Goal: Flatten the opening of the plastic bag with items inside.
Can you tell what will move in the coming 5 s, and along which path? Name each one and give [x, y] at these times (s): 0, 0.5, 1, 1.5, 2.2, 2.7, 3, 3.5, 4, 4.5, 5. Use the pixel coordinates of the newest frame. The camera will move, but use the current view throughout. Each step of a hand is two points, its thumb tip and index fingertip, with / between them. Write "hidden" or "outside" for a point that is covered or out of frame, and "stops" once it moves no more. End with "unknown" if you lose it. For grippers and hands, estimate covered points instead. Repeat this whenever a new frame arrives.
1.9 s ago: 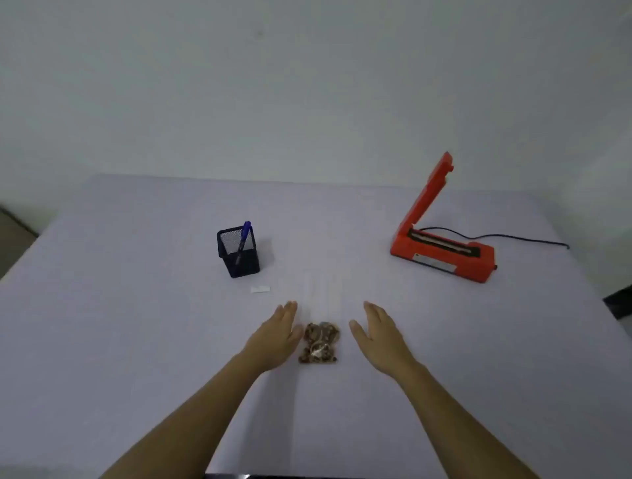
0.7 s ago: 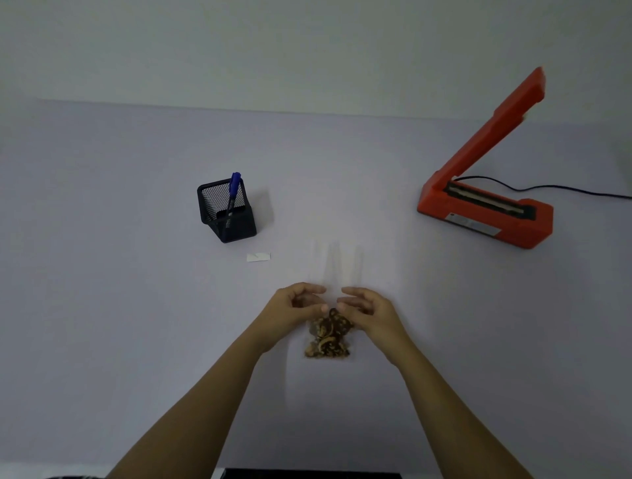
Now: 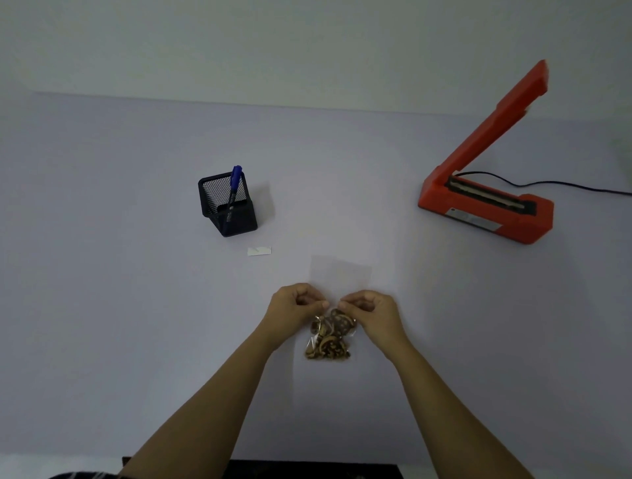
left hand: [327, 306]/[324, 303] [322, 307]/[323, 299] [322, 308]/[309, 269] [319, 307]/[316, 302] [318, 304]/[322, 291] [320, 303]/[323, 263] [320, 304]/[322, 253] [318, 304]/[321, 289] [319, 305]/[324, 290] [320, 302]/[324, 260] [322, 304]/[321, 253]
right hand: [339, 307]/[342, 303] [343, 311]/[341, 299] [343, 308]/[354, 289] [342, 304]/[344, 301] [346, 304]/[338, 294] [343, 302]/[342, 267] [340, 304]/[345, 256] [344, 303]/[339, 284] [343, 303]/[334, 285] [343, 301]/[337, 265] [343, 302]/[348, 259]

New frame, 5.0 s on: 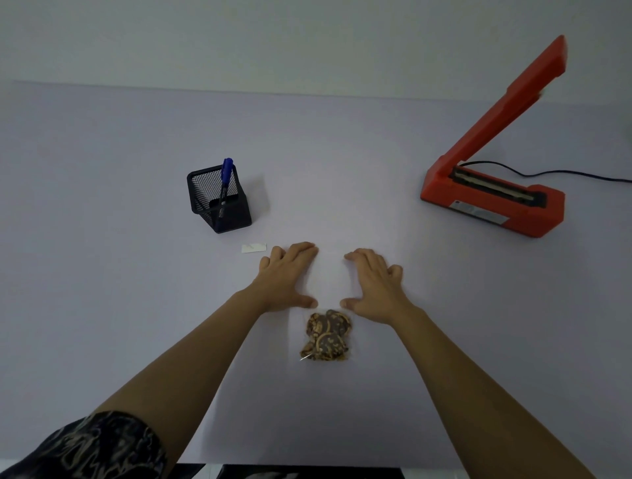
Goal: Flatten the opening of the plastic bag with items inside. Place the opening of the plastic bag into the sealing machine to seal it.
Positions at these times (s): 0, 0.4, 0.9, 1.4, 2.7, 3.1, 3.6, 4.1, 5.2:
clear plastic bag of brown pieces: [328, 313] [328, 313] [329, 312] [329, 313] [331, 313] [331, 314] [337, 325] stops
red heat sealing machine: [489, 193] [489, 193] [489, 193] [489, 193] [489, 193] [489, 193] [489, 193] [489, 193] [493, 254]
left hand: [319, 302]/[317, 249] [316, 300]/[314, 296] [319, 299]/[323, 274] [319, 302]/[319, 245] [320, 302]/[326, 254] [319, 300]/[326, 261] [336, 269]/[345, 236] [435, 208]/[419, 172] [418, 264]/[416, 221]
right hand: [341, 300]/[346, 255] [343, 299]/[339, 281] [341, 297]/[341, 266] [340, 301]/[348, 245] [343, 299]/[350, 254] [344, 299]/[340, 267] [388, 268]/[387, 246] [537, 243]/[584, 220] [529, 319]/[564, 293]

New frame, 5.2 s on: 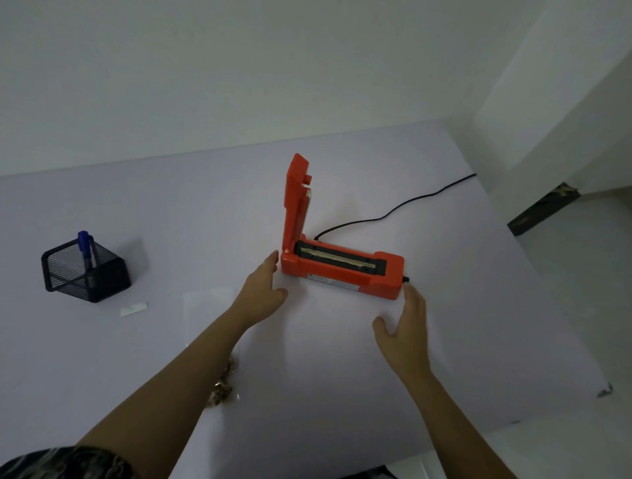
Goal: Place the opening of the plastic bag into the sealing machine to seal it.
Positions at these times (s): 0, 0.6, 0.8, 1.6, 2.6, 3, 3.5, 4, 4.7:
clear plastic bag of brown pieces: [223, 368] [212, 355] [211, 355] [297, 344] [331, 315] stops
left hand: [280, 289]/[274, 250] [183, 324]/[164, 315] [187, 320]/[172, 314] [284, 321]/[291, 332] [320, 293]/[323, 305] stops
right hand: [377, 315]/[399, 284] [231, 318]/[243, 311] [217, 318]/[228, 310] [317, 304]/[314, 307] [280, 179]/[269, 155] [342, 190]/[318, 172] [379, 212]/[382, 222] [382, 242]/[386, 226] [381, 240]/[380, 229]

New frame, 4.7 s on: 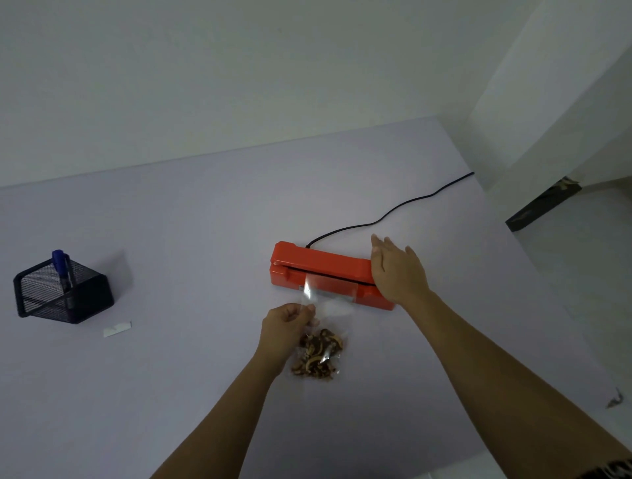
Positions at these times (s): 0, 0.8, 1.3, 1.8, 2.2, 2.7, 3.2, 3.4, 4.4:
left hand: [311, 306]/[316, 320] [310, 306]/[316, 320] [310, 307]/[315, 322] [310, 307]/[315, 321] [310, 306]/[315, 321] [312, 307]/[317, 323] [312, 307]/[315, 323] [312, 306]/[317, 323] [311, 292]/[313, 308]
right hand: [377, 249]/[376, 236] [377, 251]/[376, 233] [378, 251]/[376, 233] [378, 252]/[375, 234] [377, 250]/[378, 231] [371, 226]/[373, 201] [362, 251]/[369, 211] [316, 225]/[325, 182] [367, 311]/[386, 257]

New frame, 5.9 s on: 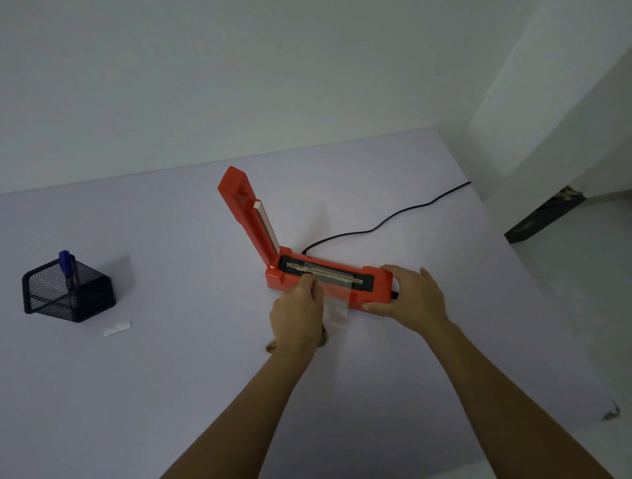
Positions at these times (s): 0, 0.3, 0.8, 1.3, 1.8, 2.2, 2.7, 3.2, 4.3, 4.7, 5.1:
clear plastic bag of brown pieces: [328, 317] [319, 324] [325, 317] [331, 313] [333, 313] [333, 312] [338, 313] [337, 312] [224, 371] [181, 403] [184, 399]
left hand: [313, 281]/[314, 290] [302, 284]/[303, 290] [311, 281]/[312, 288] [324, 292]/[323, 293] [333, 296]/[327, 285] [332, 290]/[327, 283] [342, 292]/[334, 284] [337, 288]/[329, 279] [202, 333]/[207, 343] [153, 363]/[162, 375] [160, 358]/[161, 363]
right hand: [362, 303]/[381, 267] [362, 304]/[380, 268] [362, 304]/[380, 269] [362, 303]/[380, 269] [363, 303]/[383, 266] [363, 303]/[382, 266] [362, 303]/[381, 269] [365, 304]/[383, 268] [262, 335]/[255, 337] [205, 363]/[200, 362] [205, 356]/[211, 346]

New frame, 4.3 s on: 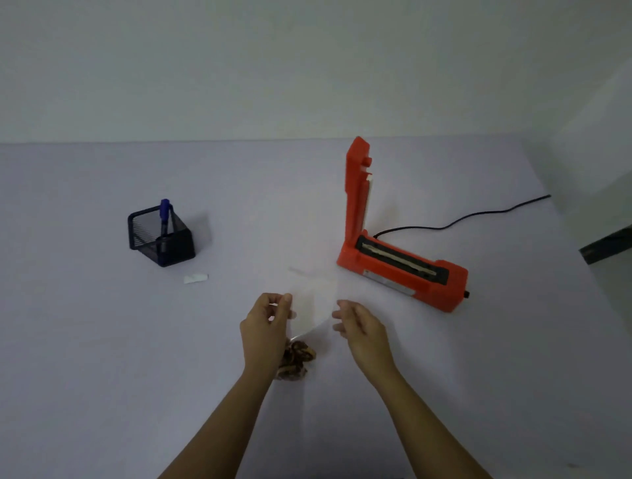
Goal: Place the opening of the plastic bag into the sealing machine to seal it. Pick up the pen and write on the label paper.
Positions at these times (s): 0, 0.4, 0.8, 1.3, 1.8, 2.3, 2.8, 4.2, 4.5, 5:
clear plastic bag of brown pieces: [303, 331] [254, 354] [252, 352] [252, 353] stops
blue marker pen: [164, 224] [164, 224] [164, 224] [164, 224] [164, 224] [162, 221] [162, 190] [230, 209] [216, 233] [227, 248]
small blue pen cap: hidden hidden hidden hidden hidden hidden [142, 223] [131, 290] [127, 321] [118, 327]
left hand: [285, 293]/[289, 303] [234, 313]/[239, 325] [235, 311]/[235, 315] [233, 308]/[226, 305] [111, 278]/[120, 275] [124, 226]/[144, 235] [118, 216]/[116, 211] [131, 289]/[140, 306] [123, 320]/[127, 318] [120, 327]/[115, 318]
right hand: [340, 305]/[333, 306] [277, 323]/[275, 321] [274, 317]/[280, 309] [273, 313]/[282, 305] [232, 266]/[232, 265] [156, 204]/[166, 195] [163, 155]/[165, 158] [220, 206]/[212, 216] [208, 213]/[193, 243] [193, 237]/[201, 254]

